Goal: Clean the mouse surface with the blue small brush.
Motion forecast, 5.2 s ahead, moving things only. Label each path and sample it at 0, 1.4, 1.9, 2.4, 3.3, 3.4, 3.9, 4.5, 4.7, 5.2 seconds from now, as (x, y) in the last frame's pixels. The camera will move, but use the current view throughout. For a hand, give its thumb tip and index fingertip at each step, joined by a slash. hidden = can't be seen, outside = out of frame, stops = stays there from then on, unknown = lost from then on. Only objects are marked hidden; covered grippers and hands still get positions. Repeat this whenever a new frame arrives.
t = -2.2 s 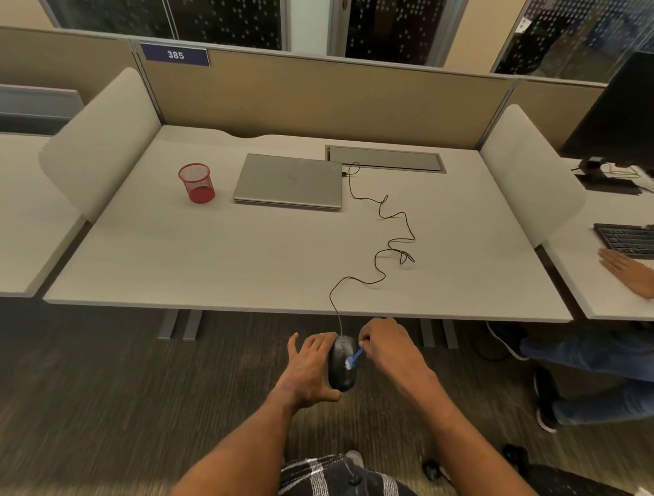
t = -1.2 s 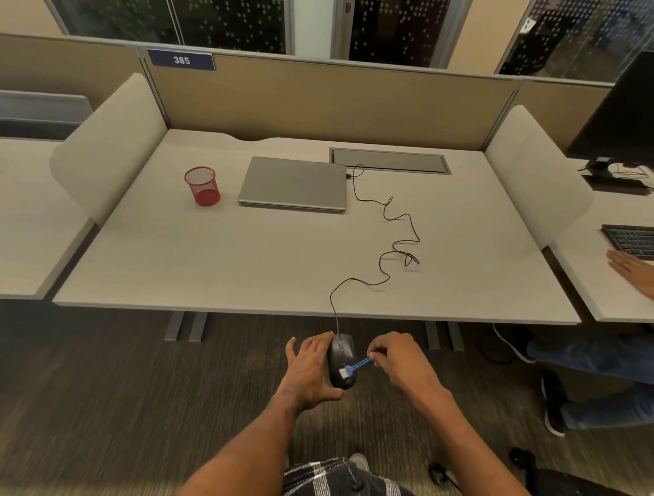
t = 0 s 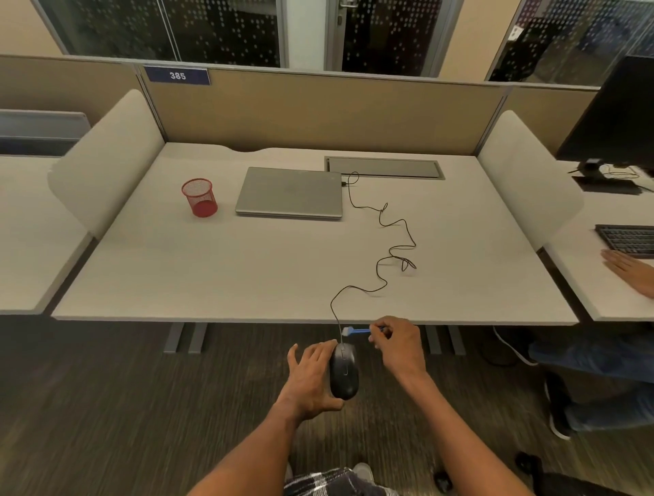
small blue brush: (362, 331) (346, 383) (358, 384) (373, 360) (360, 380) (366, 376) (354, 388) (370, 372) (373, 359) (359, 358)
right hand: (371, 328)/(369, 329) (354, 374)/(350, 375) (364, 372)/(362, 377) (377, 369)/(372, 367) (368, 382)/(364, 381) (376, 376)/(374, 376) (366, 386)/(359, 384) (381, 371)/(377, 368) (383, 363)/(380, 359) (368, 353)/(366, 352)

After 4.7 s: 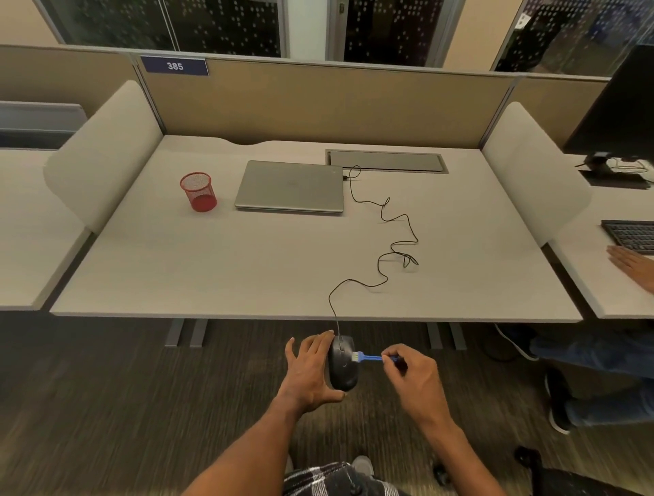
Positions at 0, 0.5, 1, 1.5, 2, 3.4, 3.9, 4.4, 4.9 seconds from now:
small blue brush: (374, 358) (359, 356) (356, 365) (352, 347) (358, 340) (355, 349) (362, 334) (353, 340) (359, 324)
left hand: (351, 392)/(333, 331) (349, 394)/(335, 333) (348, 392)/(333, 332) (348, 391)/(334, 331) (347, 401)/(343, 341) (348, 393)/(335, 335) (347, 388)/(330, 330) stops
right hand: (384, 361)/(381, 357) (369, 351)/(366, 350) (361, 354)/(360, 356) (358, 342)/(359, 341) (364, 328)/(364, 332) (359, 339)/(359, 343) (364, 340)/(366, 341) (355, 338)/(356, 340) (359, 322)/(361, 324)

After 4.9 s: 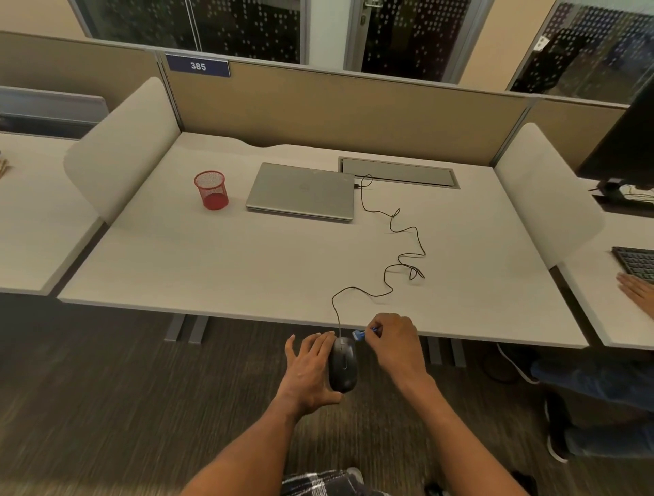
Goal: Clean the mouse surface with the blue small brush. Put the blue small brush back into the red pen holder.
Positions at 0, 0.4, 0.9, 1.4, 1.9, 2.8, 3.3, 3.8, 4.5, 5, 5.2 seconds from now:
black wired mouse: (342, 365) (342, 365) (341, 364) (336, 355) (339, 360) (343, 379) (341, 383) (329, 377) (320, 316) (336, 270) (339, 262)
small blue brush: (364, 333) (373, 335) (368, 345) (373, 352) (370, 347) (368, 345) (366, 345) (373, 329) (372, 376) (399, 321) (405, 303)
left hand: (347, 397)/(335, 335) (347, 396)/(334, 335) (347, 393)/(332, 333) (349, 383)/(324, 329) (349, 389)/(326, 330) (346, 411)/(339, 345) (342, 415)/(338, 350) (330, 407)/(326, 345) (322, 341)/(316, 289) (339, 288)/(329, 249) (343, 277)/(332, 242)
right hand: (364, 332)/(365, 334) (378, 330)/(377, 333) (385, 340)/(382, 343) (391, 353)/(388, 354) (388, 343)/(384, 345) (376, 344)/(374, 343) (374, 338)/(373, 340) (380, 329)/(377, 328) (386, 383)/(384, 381) (410, 326)/(409, 324) (418, 306)/(416, 304)

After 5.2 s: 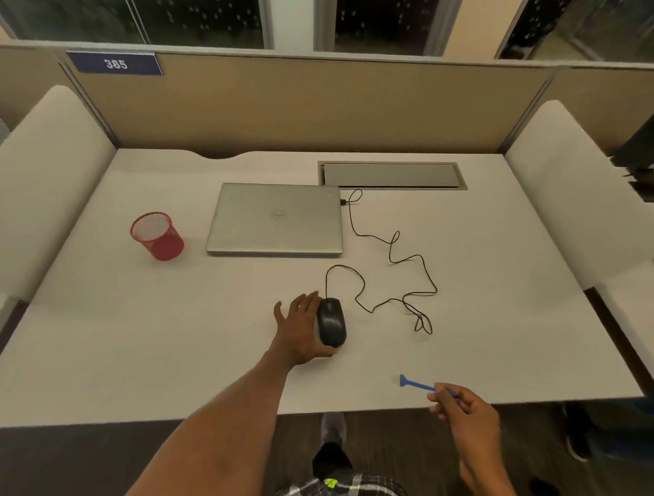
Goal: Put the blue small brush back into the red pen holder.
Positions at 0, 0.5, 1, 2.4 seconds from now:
black wired mouse: (331, 322) (337, 308) (337, 302) (337, 302)
small blue brush: (421, 386) (424, 351) (419, 347) (178, 220)
left hand: (338, 348)/(319, 295) (343, 332)/(326, 284) (345, 331)/(318, 279) (212, 293)/(199, 271)
right hand: (439, 391)/(437, 388) (443, 350)/(439, 350) (436, 345)/(432, 344) (190, 208)/(190, 209)

